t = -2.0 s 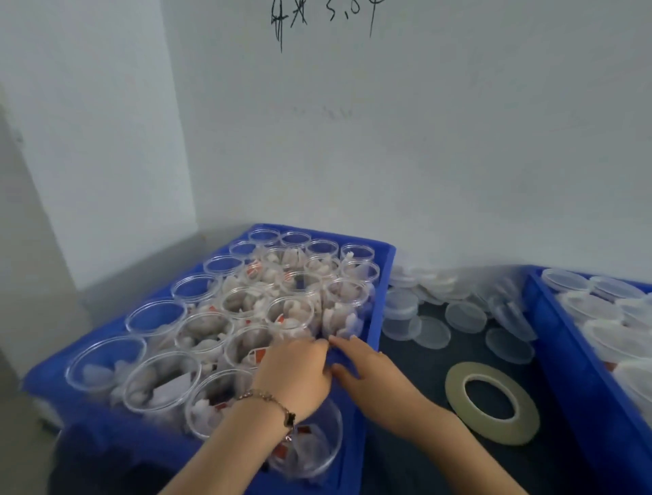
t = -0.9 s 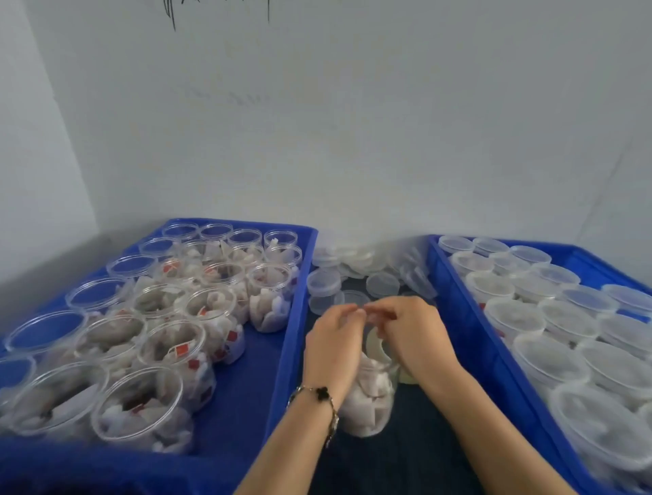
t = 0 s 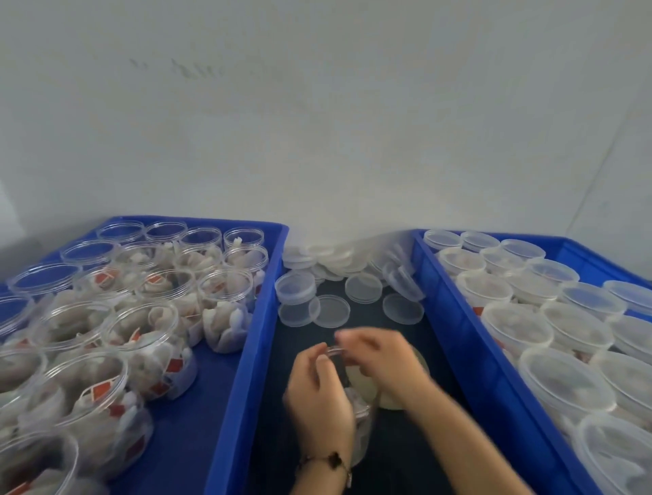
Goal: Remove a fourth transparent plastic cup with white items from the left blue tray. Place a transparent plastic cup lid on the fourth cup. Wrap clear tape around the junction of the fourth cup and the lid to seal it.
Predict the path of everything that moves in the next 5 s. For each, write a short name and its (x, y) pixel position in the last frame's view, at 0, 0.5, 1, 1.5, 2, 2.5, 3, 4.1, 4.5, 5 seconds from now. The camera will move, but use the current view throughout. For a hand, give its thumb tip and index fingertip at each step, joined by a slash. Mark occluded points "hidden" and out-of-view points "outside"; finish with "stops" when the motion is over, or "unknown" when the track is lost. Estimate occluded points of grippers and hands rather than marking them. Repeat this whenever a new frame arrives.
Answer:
clear plastic cup with white sachets: (356, 410) (347, 391) (348, 399) (349, 411) (348, 397) (341, 401) (339, 397) (336, 382) (329, 383) (329, 383)
translucent round lid: (329, 311) (328, 315) (360, 346) (333, 356) (337, 360) (334, 364) (332, 353) (335, 346) stops
roll of clear yellowish tape: (392, 380) (392, 380) (392, 380) (392, 380) (392, 380) (392, 380) hidden (395, 373) (398, 390) (411, 410)
left hand: (318, 355)/(332, 345) (310, 345)/(328, 338) (302, 329)/(319, 313) (358, 374)/(324, 338) (373, 392)/(331, 342) (379, 408)/(333, 339) (373, 399)/(330, 344) (372, 393)/(301, 327) (389, 414)/(384, 381) (384, 401)/(382, 384)
right hand: (345, 334)/(335, 334) (333, 326)/(334, 323) (352, 306)/(350, 312) (305, 367)/(303, 315) (310, 367)/(301, 324) (310, 380)/(296, 346) (299, 370)/(323, 341) (376, 402)/(385, 383) (387, 408)/(397, 411) (443, 408)/(428, 430)

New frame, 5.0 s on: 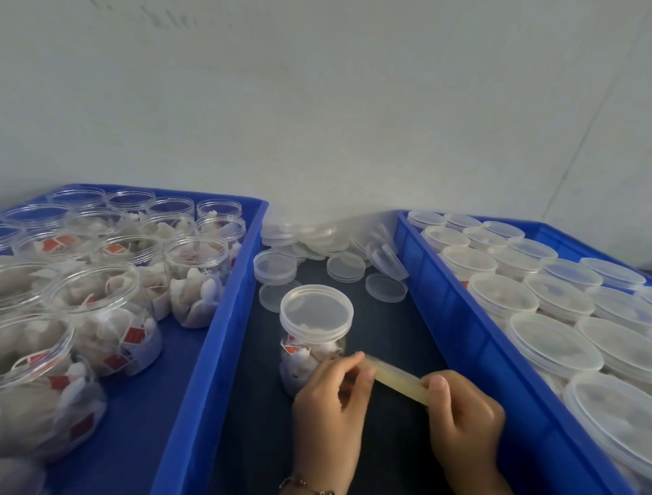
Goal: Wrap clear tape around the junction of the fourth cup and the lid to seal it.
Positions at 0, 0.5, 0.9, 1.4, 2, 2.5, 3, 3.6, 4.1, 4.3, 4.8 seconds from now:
roll of clear yellowish tape: (397, 380) (390, 382) (383, 373) (403, 356) (398, 361) stops
left hand: (371, 366)/(368, 350) (355, 370)/(353, 376) (387, 381)/(377, 418) (369, 370)/(370, 366) (368, 387)/(362, 381) (376, 395)/(368, 386) (370, 405)/(364, 376) (389, 385)/(365, 354) (363, 402)/(367, 380) (358, 383)/(363, 376) (371, 382)/(370, 374)
right hand: (433, 371)/(415, 397) (421, 372)/(406, 396) (423, 365)/(397, 389) (389, 374)/(388, 373) (391, 374)/(389, 377) (392, 375)/(388, 375) (391, 374)/(386, 376) (392, 375)/(383, 376) (388, 379)/(380, 380) (387, 378)/(383, 381) (390, 377)/(387, 382)

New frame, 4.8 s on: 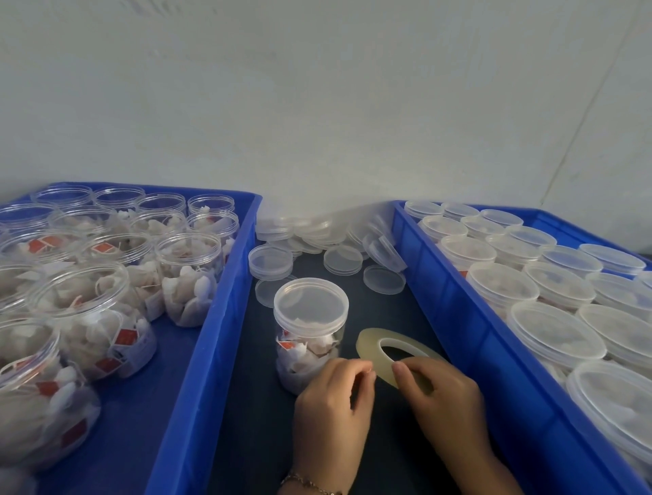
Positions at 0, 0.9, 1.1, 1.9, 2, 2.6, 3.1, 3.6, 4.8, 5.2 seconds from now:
clear plastic cup with white sachets: (309, 347) (309, 347) (309, 347) (309, 347) (309, 347) (309, 347) (309, 347) (309, 347) (310, 349) (339, 371)
translucent round lid: (311, 303) (311, 303) (311, 303) (311, 303) (311, 303) (311, 303) (311, 303) (311, 303) (316, 302) (339, 303)
roll of clear yellowish tape: (398, 358) (406, 354) (405, 355) (405, 356) (405, 356) (393, 359) (399, 304) (389, 278) (377, 282) (373, 284)
left hand: (371, 377)/(370, 370) (381, 382)/(373, 408) (393, 385)/(359, 364) (387, 396)/(382, 402) (391, 394)/(385, 406) (371, 379)/(359, 394) (326, 347)/(321, 364) (306, 335)/(301, 347) (353, 344)/(287, 281) (351, 345)/(339, 319)
right hand: (391, 372)/(388, 377) (396, 362)/(391, 366) (396, 366)/(391, 371) (395, 367)/(390, 373) (394, 368)/(391, 374) (371, 393)/(376, 369) (404, 348)/(401, 329) (401, 316)/(390, 293) (392, 313)/(382, 294) (400, 293)/(395, 299)

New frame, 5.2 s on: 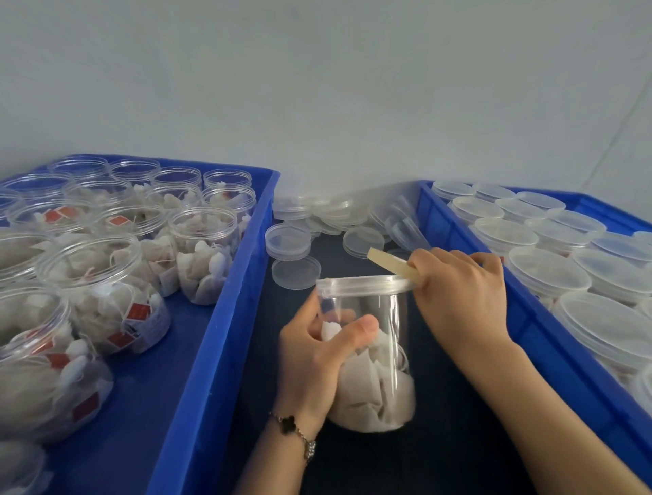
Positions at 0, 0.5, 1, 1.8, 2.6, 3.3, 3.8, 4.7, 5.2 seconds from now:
clear plastic cup with white sachets: (369, 359) (371, 364) (387, 382) (367, 373) (355, 371) (360, 386) (380, 396) (376, 370) (347, 370)
translucent round lid: (365, 285) (364, 290) (384, 303) (357, 301) (346, 299) (349, 300) (362, 302) (376, 303) (335, 293)
roll of clear yellowish tape: (399, 266) (389, 275) (403, 288) (418, 317) (410, 319) (411, 297) (389, 291) (452, 316) (432, 277)
left hand: (379, 331)/(363, 302) (376, 337)/(364, 292) (385, 353)/(388, 321) (315, 296)/(346, 285) (339, 302)/(309, 267) (371, 343)/(320, 274) (365, 361)/(351, 304) (380, 326)/(339, 278) (373, 330)/(329, 290)
right hand: (430, 277)/(425, 283) (414, 303)/(416, 306) (419, 299)/(418, 302) (392, 338)/(386, 301) (395, 317)/(380, 273) (409, 303)/(421, 291) (397, 295)/(403, 289) (415, 312)/(427, 299) (449, 297)/(422, 277)

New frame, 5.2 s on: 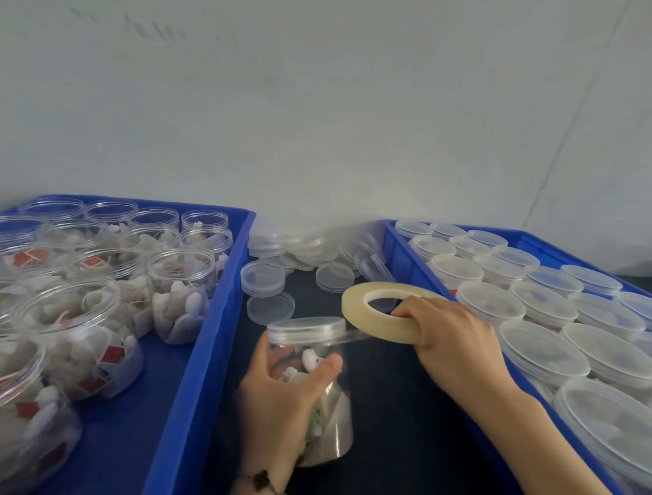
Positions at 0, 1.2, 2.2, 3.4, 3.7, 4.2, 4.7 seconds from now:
clear plastic cup with white sachets: (316, 398) (310, 395) (352, 425) (310, 398) (319, 404) (326, 405) (328, 398)
translucent round lid: (307, 329) (302, 325) (361, 360) (303, 335) (310, 343) (323, 354) (322, 348)
roll of clear yellowish tape: (393, 311) (401, 304) (378, 334) (408, 319) (397, 324) (403, 330) (399, 327)
left hand: (341, 362)/(302, 326) (342, 358)/(300, 324) (319, 343)/(318, 307) (326, 355)/(278, 311) (361, 368)/(297, 328) (372, 378)/(304, 332) (373, 371)/(304, 330)
right hand: (408, 329)/(385, 311) (426, 322)/(407, 308) (379, 346)/(378, 343) (358, 337)/(368, 278) (361, 341)/(349, 288) (354, 321)/(351, 299) (346, 315)/(346, 292)

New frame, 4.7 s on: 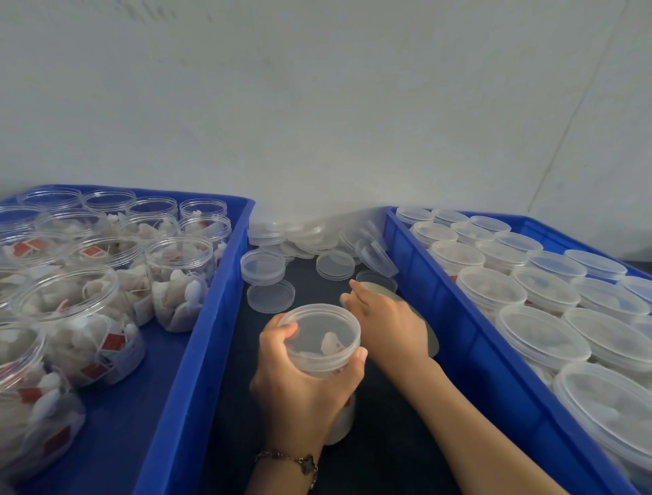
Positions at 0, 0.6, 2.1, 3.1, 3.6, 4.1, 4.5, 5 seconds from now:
clear plastic cup with white sachets: (326, 383) (324, 378) (334, 399) (328, 394) (335, 397) stops
translucent round lid: (320, 334) (322, 334) (306, 339) (304, 336) (321, 337) (326, 338) stops
roll of clear yellowish tape: (397, 312) (406, 326) (351, 331) stops
left hand: (371, 356)/(302, 316) (371, 353)/(305, 317) (341, 351)/(295, 326) (340, 355)/(285, 323) (361, 358)/(305, 322) (367, 363)/(308, 324) stops
right hand: (346, 302)/(345, 279) (342, 290)/(344, 275) (348, 332)/(338, 318) (359, 343)/(366, 338) (400, 357)/(409, 309) (396, 352)/(427, 312) (387, 365)/(402, 332) (394, 370)/(400, 343)

